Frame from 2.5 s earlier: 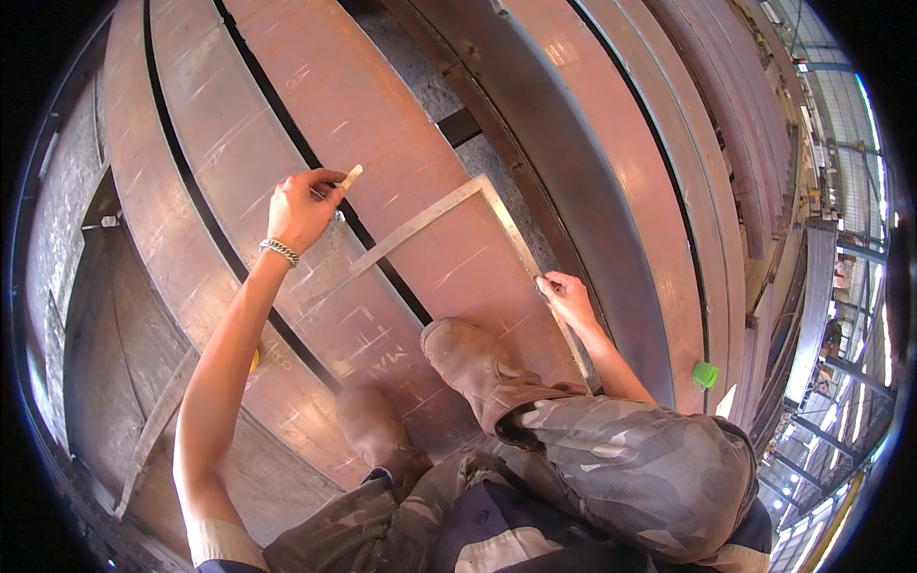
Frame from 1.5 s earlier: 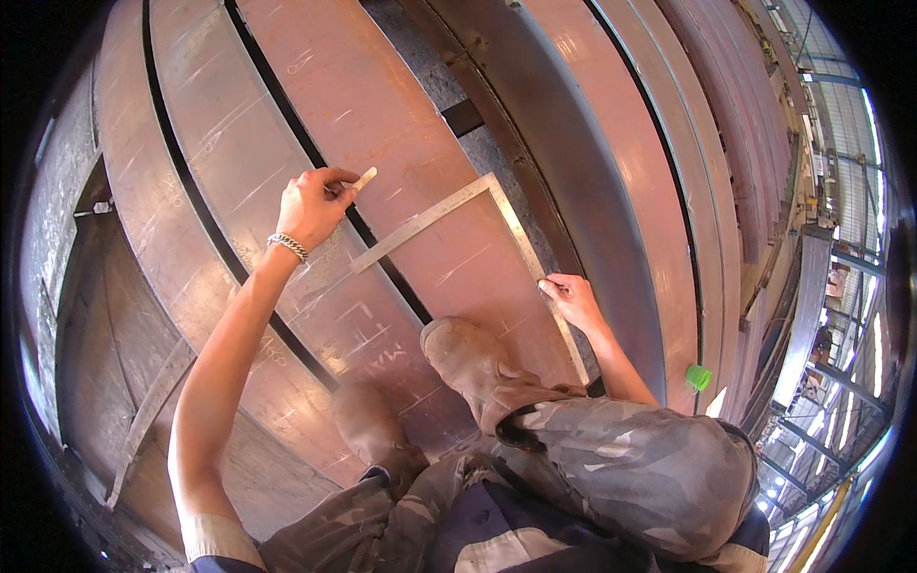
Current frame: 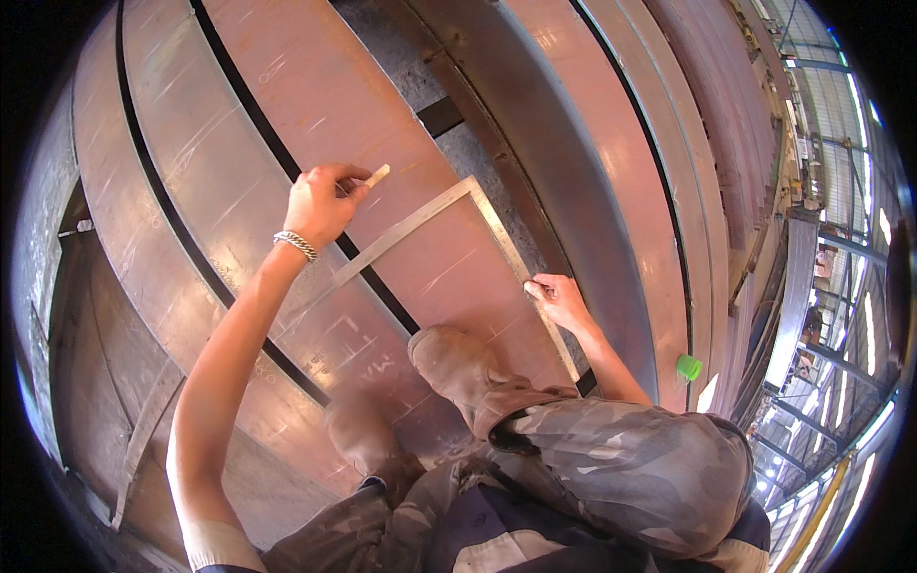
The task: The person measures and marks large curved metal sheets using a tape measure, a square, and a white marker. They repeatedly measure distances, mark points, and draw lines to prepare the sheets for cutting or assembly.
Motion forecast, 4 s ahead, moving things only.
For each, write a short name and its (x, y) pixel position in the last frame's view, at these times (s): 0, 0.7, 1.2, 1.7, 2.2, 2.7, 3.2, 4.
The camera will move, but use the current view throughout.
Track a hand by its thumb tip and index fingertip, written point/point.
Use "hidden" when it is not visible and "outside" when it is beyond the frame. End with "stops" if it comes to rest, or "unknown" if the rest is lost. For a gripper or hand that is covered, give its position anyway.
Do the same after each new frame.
metal L-shaped square: (483, 203) (482, 203) (482, 204) (481, 203) (480, 203) (470, 184) stops
white chalk marker stick: (374, 178) (455, 181) (418, 205) (379, 232) (340, 260) (322, 203) (329, 190) (333, 185)
left hand: (364, 189)/(366, 176) (440, 194)/(444, 187) (438, 193)/(440, 190) (393, 224)/(398, 219) (325, 272)/(335, 265) (308, 215)/(314, 204) (315, 202)/(321, 192) (318, 194)/(325, 186)
right hand: (526, 284)/(530, 286) (527, 285)/(531, 287) (525, 285)/(529, 284) (526, 284)/(529, 286) (526, 282)/(530, 285) (518, 269)/(526, 271) stops

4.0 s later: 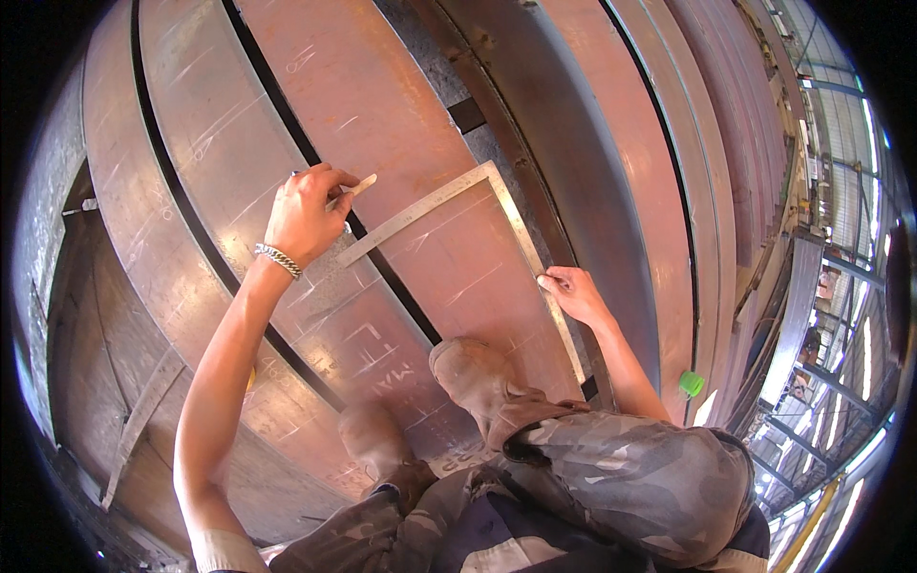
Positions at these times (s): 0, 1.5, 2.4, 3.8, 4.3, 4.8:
metal L-shaped square: (500, 189) (502, 194) (501, 195) (488, 175) (481, 149) (552, 63)
white chalk marker stick: (361, 186) (389, 179) (436, 179) (323, 170) (284, 189) (158, 220)
left hand: (345, 195)/(353, 186) (372, 188)/(380, 175) (421, 183)/(428, 176) (306, 189)/(314, 173) (264, 214)/(269, 191) (142, 261)/(138, 227)
right hand: (540, 278)/(544, 280) (542, 281)/(546, 285) (542, 282)/(546, 285) (536, 263)/(541, 272) (546, 227)/(544, 242) (586, 167)/(574, 184)

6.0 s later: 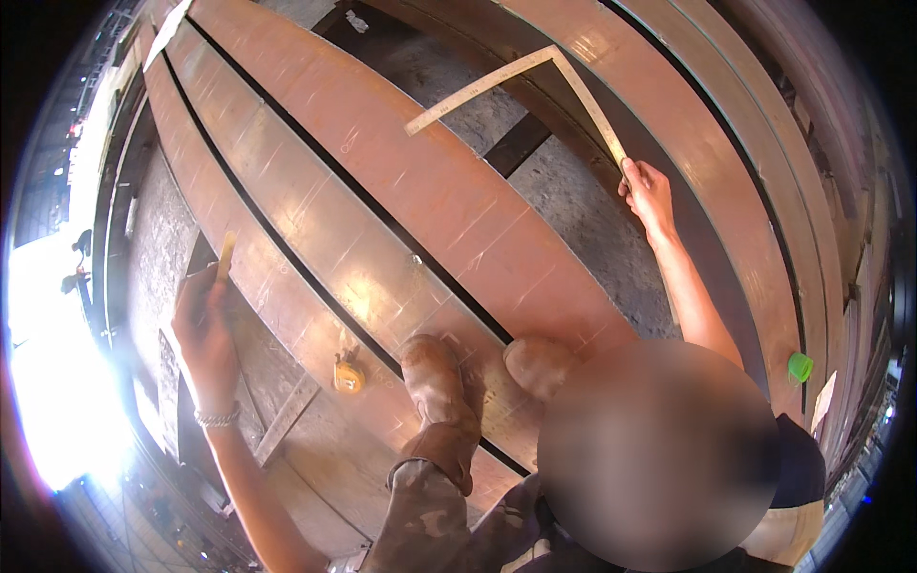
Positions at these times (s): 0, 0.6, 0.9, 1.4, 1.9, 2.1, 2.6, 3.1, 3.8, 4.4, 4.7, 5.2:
metal L-shaped square: (572, 76) (613, 103) (570, 109) (500, 138) (511, 150) (506, 153) (508, 159) (517, 161) (517, 167) (507, 160) stops
white chalk marker stick: (225, 259) (321, 195) (336, 200) (316, 235) (304, 287) (294, 294) (293, 257) (323, 235) (356, 187) (431, 154) (433, 152) (402, 180)
left hand: (219, 285)/(220, 270) (321, 215)/(321, 204) (335, 218)/(337, 205) (318, 252)/(319, 242) (308, 299)/(307, 292) (295, 301)/(295, 294) (294, 268)/(295, 262) (321, 249)/(323, 241) (349, 197)/(349, 191) (426, 156)/(428, 153) (428, 157)/(430, 153) (416, 169)/(419, 168)
right hand: (625, 159)/(625, 183) (660, 207)/(658, 232) (637, 209)/(636, 231) (580, 198)/(586, 220) (569, 213)/(577, 224) (563, 217)/(576, 224) (562, 223)/(575, 231) (566, 223)/(580, 231) (565, 230)/(576, 236) (560, 224)/(571, 231) stops

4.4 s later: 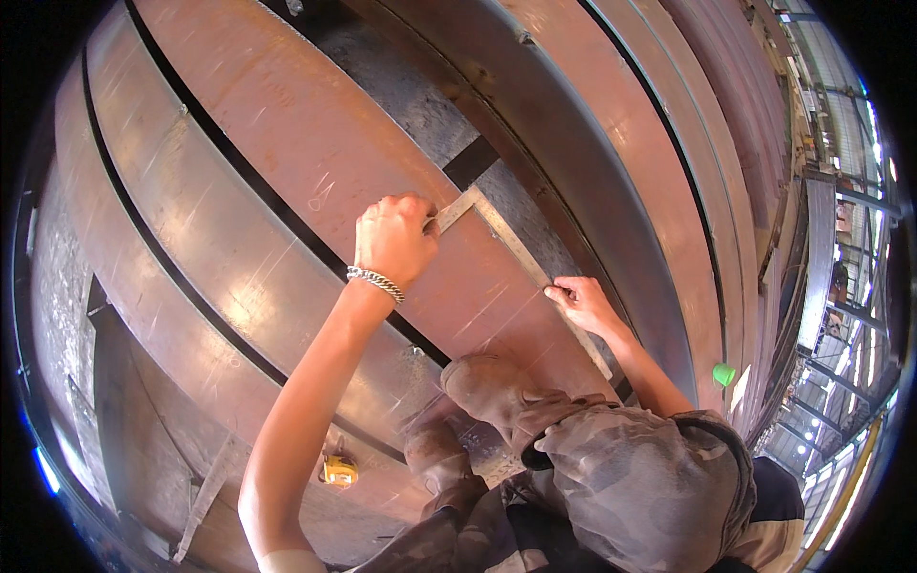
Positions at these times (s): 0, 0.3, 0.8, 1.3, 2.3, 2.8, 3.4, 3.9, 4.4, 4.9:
metal L-shaped square: (489, 212) (490, 213) (489, 213) (490, 211) (441, 148) stops
white chalk marker stick: (433, 219) (434, 216) (395, 251) (356, 288) (282, 225) (273, 228) (276, 222) (281, 220) (298, 194) (381, 134)
left hand: (428, 223)/(426, 215) (429, 223)/(427, 215) (411, 237)/(411, 233) (348, 295)/(348, 288) (278, 237)/(272, 227) (269, 240)/(266, 233) (274, 234)/(270, 226) (277, 231)/(274, 224) (295, 205)/(290, 198) (373, 143)/(373, 137)
right hand: (548, 290)/(554, 293) (547, 291)/(555, 294) (548, 289)/(554, 293) (548, 288)/(556, 294) (510, 229)/(524, 245) stops

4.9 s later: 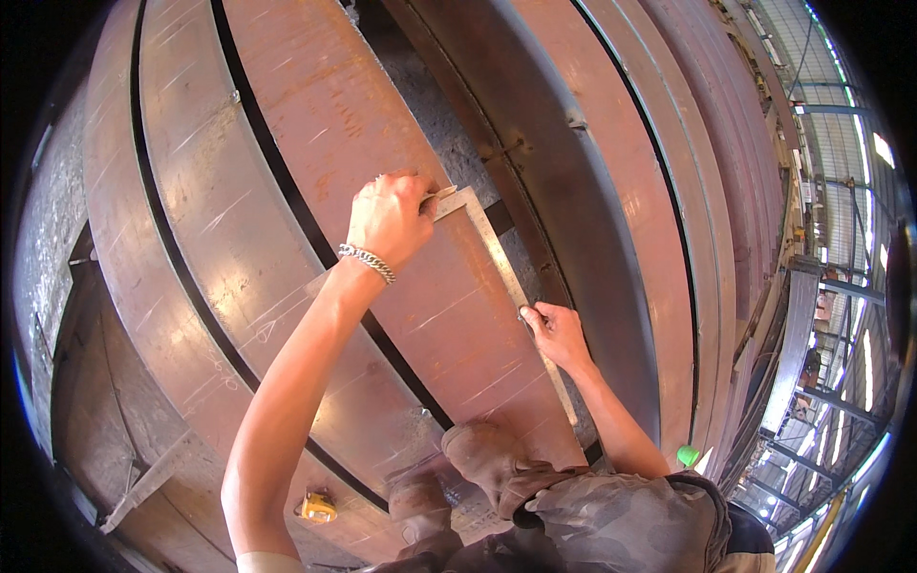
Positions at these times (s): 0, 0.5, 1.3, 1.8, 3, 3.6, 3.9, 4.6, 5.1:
white chalk marker stick: (438, 193) (447, 193) (321, 268) (284, 262) (302, 239) (304, 240) (307, 237) (308, 234) (422, 193)
left hand: (429, 201)/(429, 193) (436, 201)/(438, 195) (312, 274)/(314, 267) (277, 271)/(272, 260) (295, 250)/(291, 240) (298, 250)/(294, 240) (299, 248)/(295, 238) (300, 244)/(297, 234) (406, 201)/(405, 198)

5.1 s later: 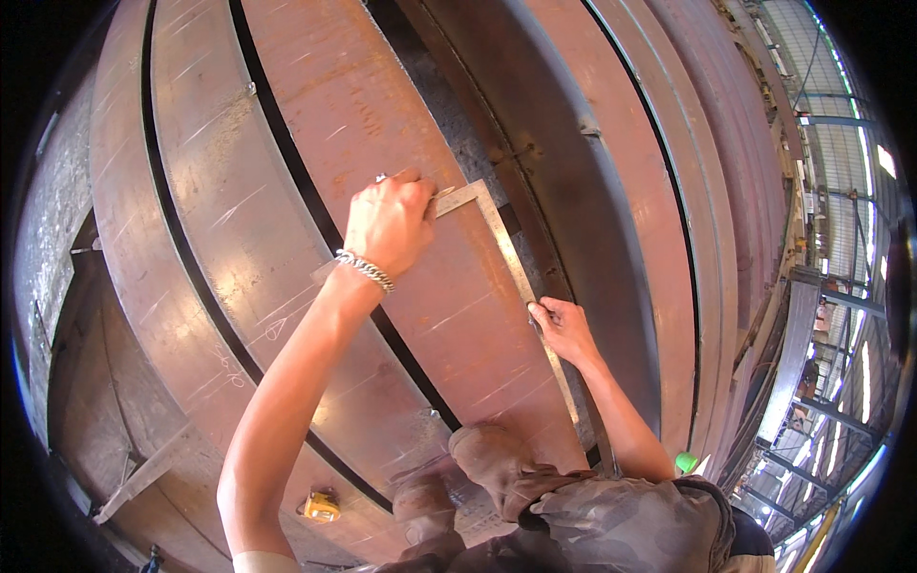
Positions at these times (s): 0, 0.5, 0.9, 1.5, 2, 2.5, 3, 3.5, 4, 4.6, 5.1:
metal L-shaped square: (490, 211) (487, 212) (486, 211) (496, 201) (666, 125) (259, 347) (320, 312) (213, 426) hidden hidden (144, 529)
white chalk marker stick: (440, 195) (450, 189) (394, 206) (293, 245) (258, 290) (464, 443) (499, 458) (457, 510) (577, 368) (502, 336) (451, 313)
left hand: (423, 202)/(422, 199) (431, 200)/(431, 199) (377, 229)/(380, 223) (283, 257)/(280, 245) (264, 329)/(252, 310) (461, 475)/(444, 454) (392, 458)/(371, 402) (391, 490)/(385, 450) unknown
right hand: (531, 305)/(539, 317) (530, 305)/(538, 319) (529, 304)/(535, 316) (546, 293)/(544, 310) (627, 288)/(611, 300) (492, 468)/(458, 418) (518, 451)/(474, 448) (471, 502)/(437, 503) (605, 329)/(557, 355) (519, 265)/(506, 286) (437, 280)/(433, 302)

